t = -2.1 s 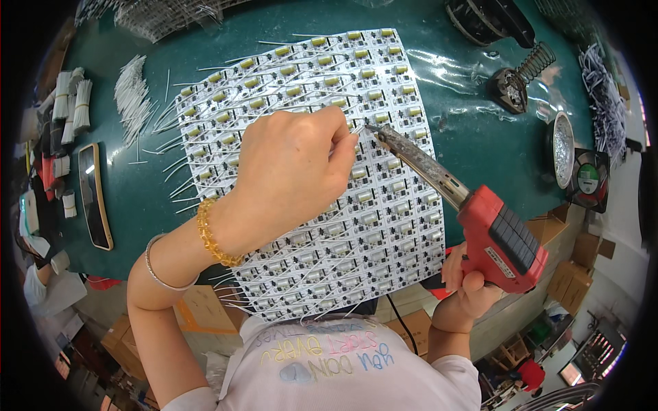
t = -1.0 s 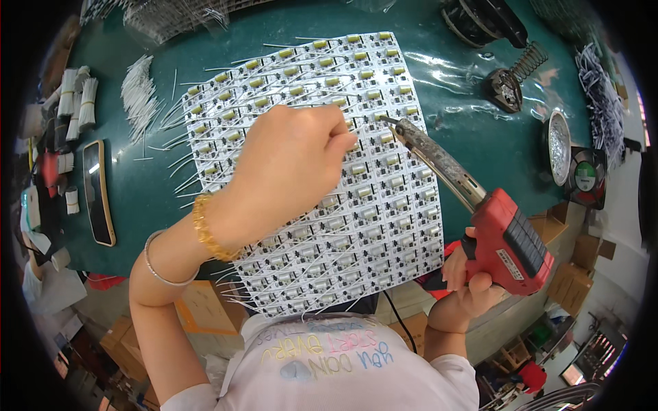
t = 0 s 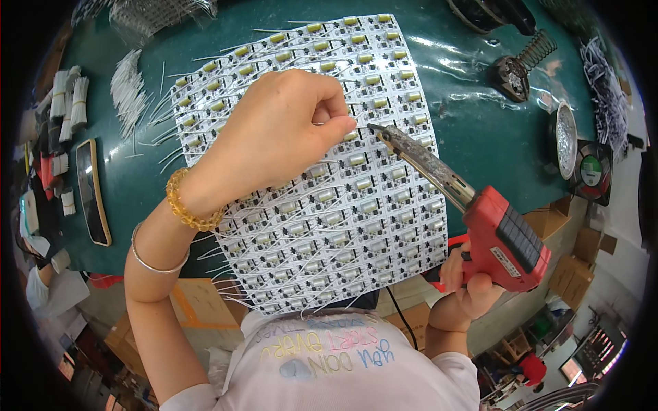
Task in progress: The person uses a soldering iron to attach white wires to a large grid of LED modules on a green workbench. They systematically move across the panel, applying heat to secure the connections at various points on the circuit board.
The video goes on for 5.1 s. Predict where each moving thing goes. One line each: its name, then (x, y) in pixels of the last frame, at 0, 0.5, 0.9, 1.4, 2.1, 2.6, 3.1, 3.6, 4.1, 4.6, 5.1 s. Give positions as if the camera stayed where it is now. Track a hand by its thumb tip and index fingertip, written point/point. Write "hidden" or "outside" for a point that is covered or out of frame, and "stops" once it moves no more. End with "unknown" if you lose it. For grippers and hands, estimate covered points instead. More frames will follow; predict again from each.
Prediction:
red soldering gun: (485, 210) (492, 215) (511, 225) (486, 226) (491, 232) (488, 230) (487, 228) (481, 227) (493, 231) (504, 240) (482, 240)
small bunch of white wires: (356, 124) (356, 123) (335, 122) (360, 142) (361, 138) (362, 138) (363, 137) (362, 138) (363, 138) (362, 131) (360, 146)
left hand: (346, 125)/(331, 127) (344, 124)/(329, 126) (313, 116)/(307, 118) (344, 148)/(334, 154) (349, 148)/(340, 157) (351, 148)/(341, 156) (351, 148)/(340, 158) (350, 149)/(340, 156) (352, 147)/(342, 157) (348, 135)/(338, 131) (352, 149)/(343, 144)
right hand: (485, 286)/(468, 233) (481, 290)/(473, 228) (493, 294)/(486, 231) (479, 294)/(466, 234) (477, 303)/(471, 239) (476, 303)/(469, 237) (477, 300)/(466, 247) (473, 299)/(467, 236) (471, 302)/(474, 240) (482, 310)/(481, 243) (470, 306)/(463, 252)

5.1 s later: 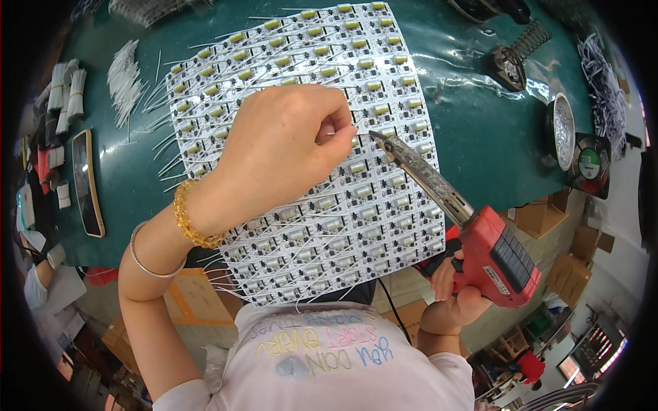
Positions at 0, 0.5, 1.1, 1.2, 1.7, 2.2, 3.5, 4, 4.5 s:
red soldering gun: (481, 229) (485, 231) (488, 230) (489, 229) (510, 222) (503, 222) (470, 245) (479, 252) (488, 253)
small bunch of white wires: hidden hidden hidden hidden hidden hidden (360, 155) (361, 151) (348, 145)
left hand: (345, 134)/(336, 129) (344, 133)/(335, 129) (346, 132)/(334, 131) (347, 131)/(334, 129) (166, 94)/(157, 78) (125, 98)/(122, 98) (347, 167)/(339, 174) (352, 164)/(341, 171) (335, 149)/(330, 152)
right hand: (470, 297)/(461, 242) (470, 294)/(462, 241) (470, 298)/(468, 242) (466, 300)/(471, 242) (492, 288)/(480, 224) (485, 285)/(477, 225) (445, 311)/(448, 257) (451, 313)/(452, 254) (455, 314)/(456, 257)

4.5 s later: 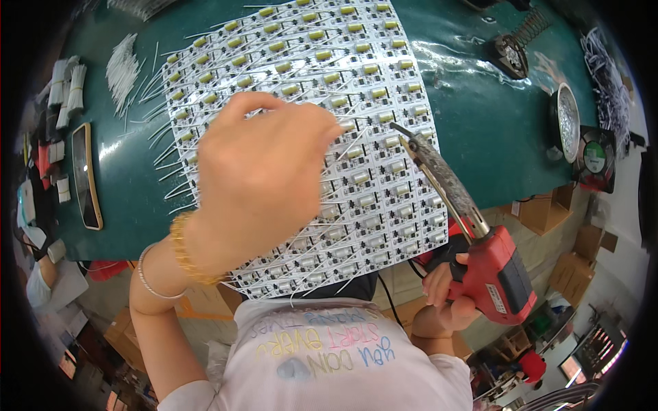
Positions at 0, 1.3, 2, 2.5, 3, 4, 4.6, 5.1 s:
red soldering gun: (491, 247) (474, 252) (477, 249) (486, 254) (480, 265) (462, 262) (472, 265) (489, 273)
small bunch of white wires: (342, 129) (340, 137) (342, 136) (343, 135) (342, 171) (350, 168) (350, 169) (357, 159)
right hand: (457, 310)/(459, 250) (444, 316)/(448, 265) (449, 309)/(451, 263) (461, 319)/(460, 253) (457, 325)/(455, 260) (440, 322)/(444, 259) (447, 327)/(450, 262) (455, 335)/(454, 270)

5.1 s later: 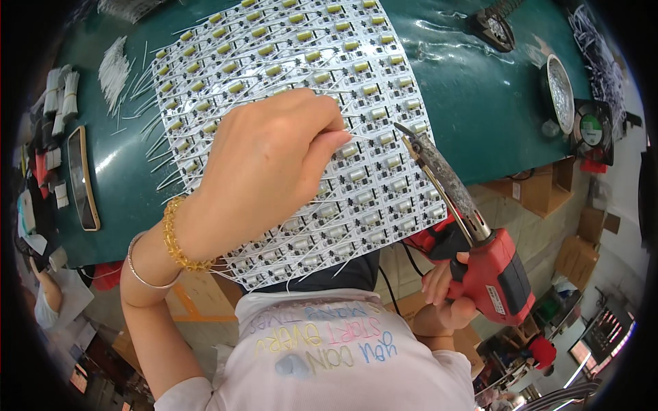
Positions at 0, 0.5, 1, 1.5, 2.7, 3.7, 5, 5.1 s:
red soldering gun: (492, 251) (472, 246) (474, 247) (478, 248) (492, 249) (467, 258) stops
small bunch of white wires: (347, 135) (341, 140) (342, 140) (341, 140) (360, 163) (362, 156) stops
left hand: (330, 136)/(323, 133) (332, 141)/(322, 138) (330, 141)/(323, 138) (330, 142)/(323, 139) (344, 168)/(338, 168) (356, 166)/(344, 179) unknown
right hand: (461, 317)/(456, 250) (448, 310)/(443, 261) (457, 316)/(448, 255) (454, 315)/(451, 249) (469, 316)/(458, 246) (435, 290)/(438, 271) (428, 295)/(439, 261) (435, 310)/(448, 259)

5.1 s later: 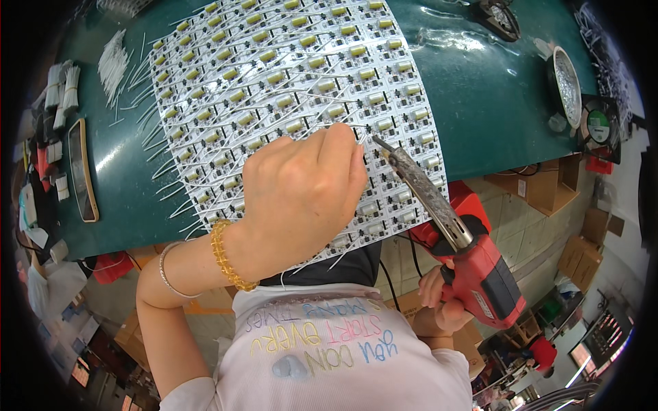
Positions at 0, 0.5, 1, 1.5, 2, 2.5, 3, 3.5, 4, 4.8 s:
red soldering gun: (474, 256) (598, 178) (544, 272) (495, 280) (478, 271) (481, 270) (488, 265) (523, 221) (512, 213) (510, 242)
small bunch of white wires: (362, 142) (357, 143) (344, 148) (364, 159) (363, 151) (366, 152) (368, 150) hidden hidden hidden
small bunch of white wires: hidden hidden hidden hidden hidden hidden hidden hidden (122, 71) (157, 121)
left hand: (351, 151)/(343, 164) (351, 155)/(341, 165) (327, 150)/(322, 150) (340, 162)/(340, 162) (344, 152)/(335, 152) (348, 153)/(338, 152) (352, 152)/(342, 151) (179, 94)/(165, 84) (120, 71)/(113, 78) (150, 127)/(147, 132)
right hand: (437, 308)/(452, 255) (581, 208)/(578, 193) (514, 329)/(514, 254) (470, 341)/(462, 281) (433, 304)/(446, 288) (445, 324)/(455, 271) (471, 327)/(461, 262) (500, 285)/(493, 218) (487, 278)/(480, 216) (483, 299)/(474, 234)

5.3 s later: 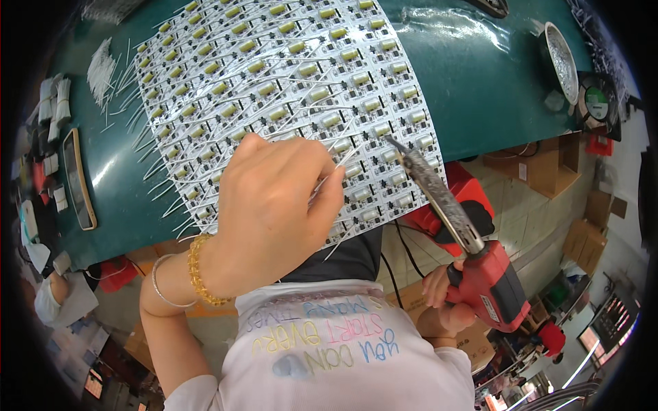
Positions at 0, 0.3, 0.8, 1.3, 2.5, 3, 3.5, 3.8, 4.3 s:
red soldering gun: (483, 261) (476, 257) (484, 263) (476, 259) (494, 257) (501, 267) (505, 271) (502, 273) (477, 264)
small bunch of white wires: (339, 165) (343, 162) (342, 160) (343, 159) (343, 163) (357, 162) (368, 153) stops
left hand: (332, 171)/(324, 188) (331, 168)/(324, 186) (330, 167)/(322, 185) (332, 167)/(324, 184) (321, 172)/(318, 179) (335, 164)/(332, 163) (340, 154)/(334, 157) (353, 160)/(340, 161) (350, 157)/(335, 157)
right hand: (470, 323)/(455, 252) (433, 282)/(441, 272) (429, 284)/(447, 259) (431, 285)/(443, 267) (473, 305)/(462, 248) (480, 324)/(469, 257) (472, 339)/(467, 271) (468, 336)/(464, 276) (440, 292)/(446, 277)

